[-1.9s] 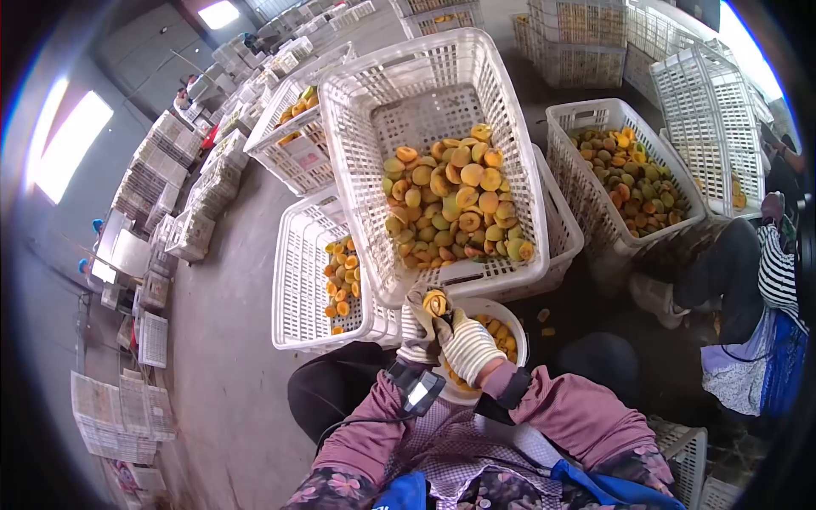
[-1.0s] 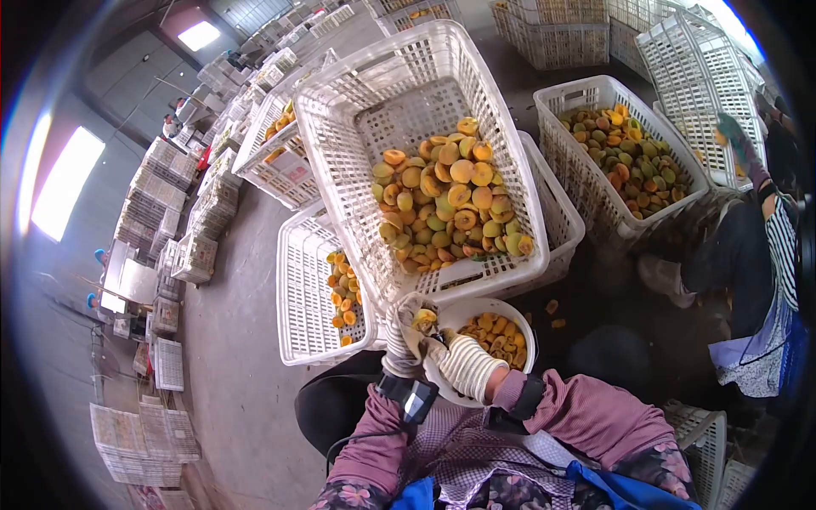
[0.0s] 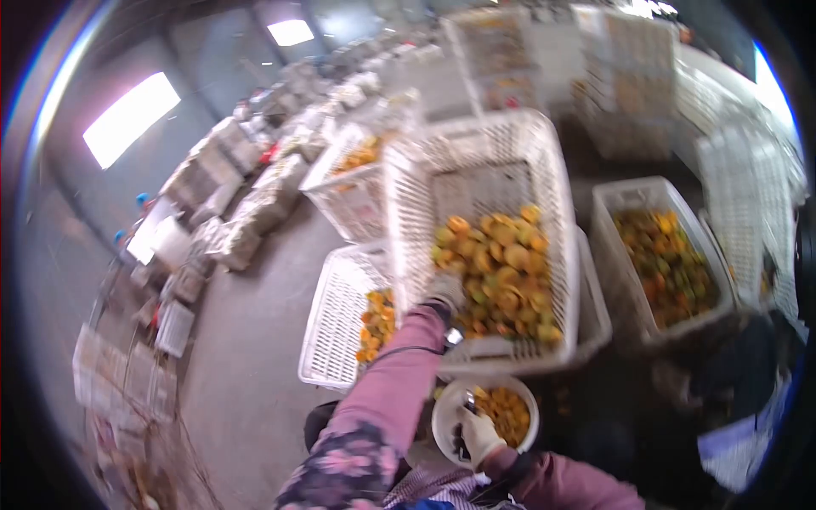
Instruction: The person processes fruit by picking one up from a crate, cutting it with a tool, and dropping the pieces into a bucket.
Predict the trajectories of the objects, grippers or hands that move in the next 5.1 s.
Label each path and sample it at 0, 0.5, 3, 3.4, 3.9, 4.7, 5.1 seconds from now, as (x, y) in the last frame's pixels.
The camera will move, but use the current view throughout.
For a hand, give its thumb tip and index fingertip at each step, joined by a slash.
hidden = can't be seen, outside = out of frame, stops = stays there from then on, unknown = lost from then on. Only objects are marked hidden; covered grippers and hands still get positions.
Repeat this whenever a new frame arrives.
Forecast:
small metal pitting knife: (469, 403) (495, 374) hidden hidden (496, 370) (440, 408) (420, 433)
yellow peach half: hidden hidden hidden hidden (482, 358) (442, 396) (369, 353)
left hand: (449, 289)/(446, 281) (490, 323)/(491, 316) (520, 266)/(520, 244) (511, 286)/(513, 265) (476, 348)/(477, 338) (431, 376)/(442, 378) (355, 351)/(375, 351)
right hand: (461, 407)/(458, 415) (482, 381)/(483, 379) (510, 369)/(499, 398) (513, 362)/(505, 389) (486, 371)/(483, 370) (437, 411)/(438, 417) (429, 440)/(428, 459)

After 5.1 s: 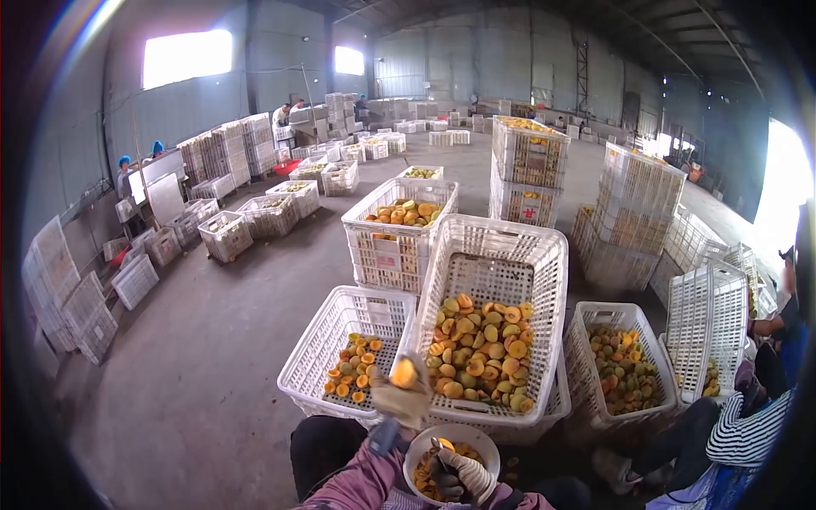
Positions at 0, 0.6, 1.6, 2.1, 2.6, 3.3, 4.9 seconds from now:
small metal pitting knife: (436, 445) (497, 411) (457, 427) (450, 437) (449, 431) (450, 436) (480, 421)
left hand: (391, 369)/(409, 372) (481, 377)/(482, 363) (440, 403)/(452, 400) (451, 403)/(458, 417) (451, 396)/(463, 407) (450, 415)/(450, 407) (470, 403)/(464, 393)
right hand: (442, 452)/(438, 469) (497, 416)/(489, 429) (454, 430)/(456, 429) (446, 440)/(439, 452) (452, 435)/(444, 440) (443, 441)/(443, 440) (477, 420)/(467, 431)

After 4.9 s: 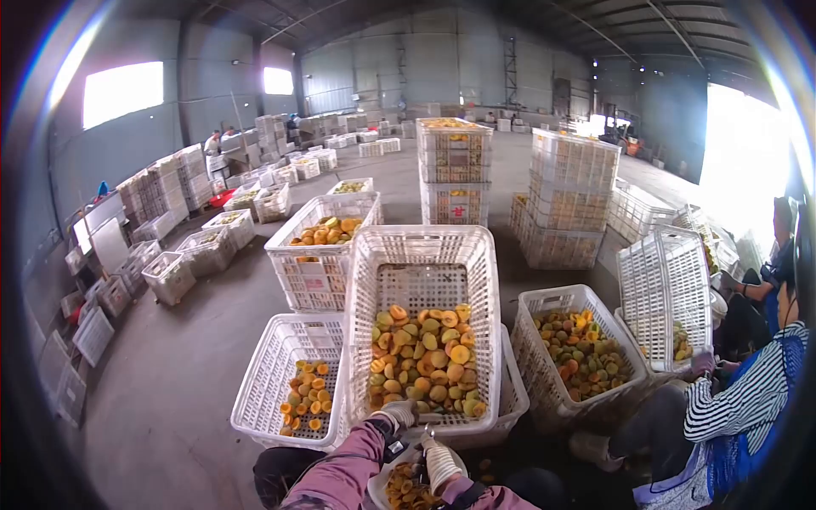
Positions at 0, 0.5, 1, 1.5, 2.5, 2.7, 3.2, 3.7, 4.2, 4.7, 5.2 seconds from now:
small metal pitting knife: (428, 435) (409, 449) (400, 457) (389, 466) hidden hidden hidden (396, 456) (394, 453) (387, 465) (415, 467)
yellow peach half: hidden (402, 438) (393, 444) (377, 443) hidden hidden hidden hidden hidden hidden hidden
yellow peach half: hidden hidden hidden hidden hidden hidden (406, 423) (390, 441) (389, 445) (383, 453) (301, 390)
left hand: (420, 416)/(413, 406) (379, 422)/(397, 422) (378, 434)/(388, 432) (367, 420)/(368, 417) (407, 409)/(398, 397) (407, 411)/(406, 403) (392, 419)/(402, 410) (376, 434)/(388, 425) (369, 433)/(384, 435) (365, 435)/(378, 441) (355, 402)/(343, 387)
right hand: (424, 435)/(417, 447) (403, 454)/(403, 452) (396, 477)/(396, 475) (386, 464)/(372, 469) (413, 486)/(419, 477) (409, 482)/(421, 474) (413, 443)/(414, 441) (397, 458)/(408, 458) (393, 458)/(407, 458) (382, 469)/(381, 469) (410, 461)/(401, 477)

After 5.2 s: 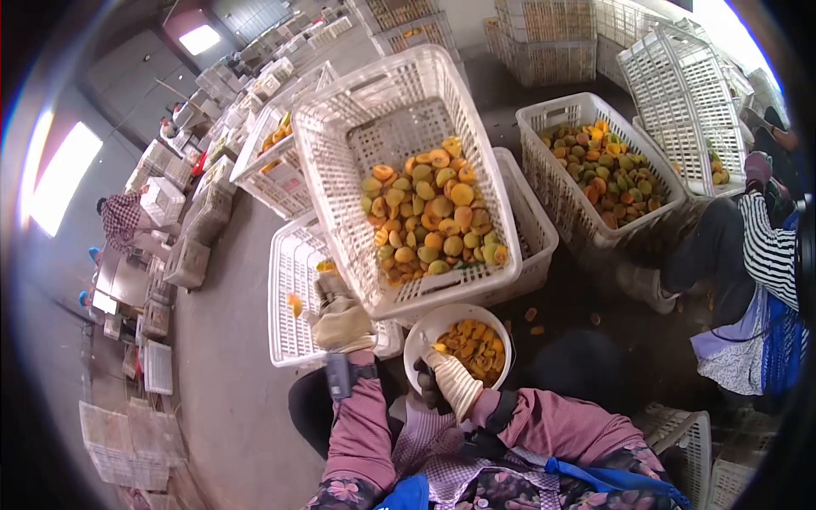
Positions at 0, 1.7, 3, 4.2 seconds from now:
small metal pitting knife: (430, 353) (439, 318) (425, 325) (445, 318)
left hand: (354, 292)/(337, 281) (406, 247)/(407, 235) (411, 314)/(418, 303) (423, 246)/(426, 239)
right hand: (422, 348)/(418, 370) (436, 327)/(427, 344) (420, 331)/(433, 323) (441, 317)/(432, 338)

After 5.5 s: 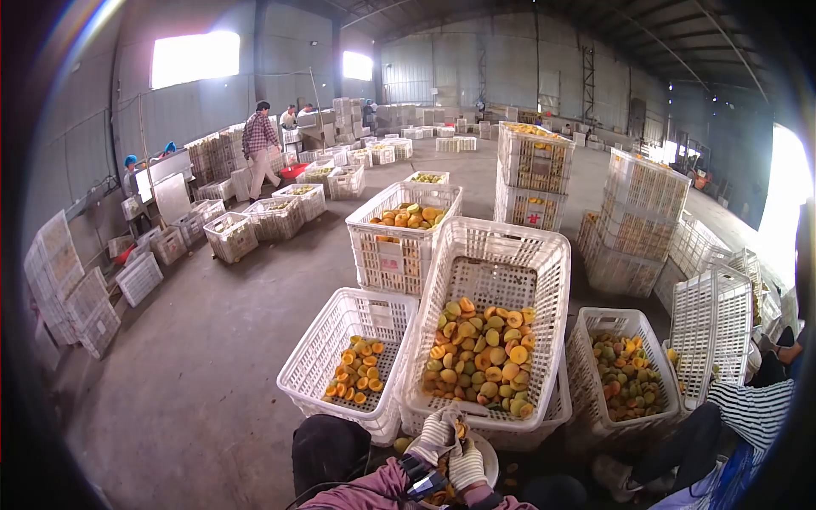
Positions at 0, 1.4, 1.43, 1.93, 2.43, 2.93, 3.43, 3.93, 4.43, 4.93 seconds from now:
small metal pitting knife: hidden hidden hidden (467, 423) (458, 430) (454, 440) (446, 454) (468, 433) (478, 425) (455, 436)
yellow peach half: hidden hidden hidden (465, 410) (455, 421) (450, 429) (445, 440) hidden hidden hidden
left hand: (456, 409)/(462, 410) (455, 378)/(452, 364) (454, 381)/(451, 368) (454, 403)/(465, 398) (454, 423)/(455, 411) (452, 433)/(447, 418) (445, 415)/(450, 431) (449, 367)/(449, 364) (441, 403)/(442, 387) (449, 423)/(454, 413)
right hand: (454, 442)/(454, 440) (484, 426)/(475, 442) (486, 427)/(476, 443) (463, 428)/(460, 423) (459, 429)/(451, 431) (452, 442)/(456, 443) (435, 452)/(430, 461) (462, 436)/(451, 447) (474, 428)/(461, 439) (452, 437)/(454, 438)

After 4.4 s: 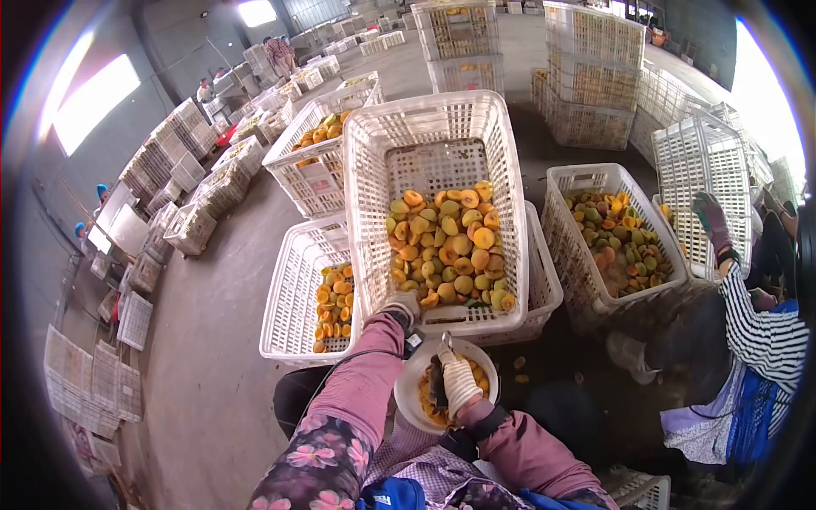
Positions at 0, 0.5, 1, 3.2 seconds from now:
small metal pitting knife: (447, 340) (427, 358) (424, 359) hidden
left hand: (416, 316)/(413, 297) (414, 346)/(419, 331) (402, 331)/(418, 332) (456, 340)/(461, 334)
right hand: (443, 346)/(433, 360) (421, 361)/(429, 358) (422, 367)/(431, 360) (409, 377)/(408, 374)

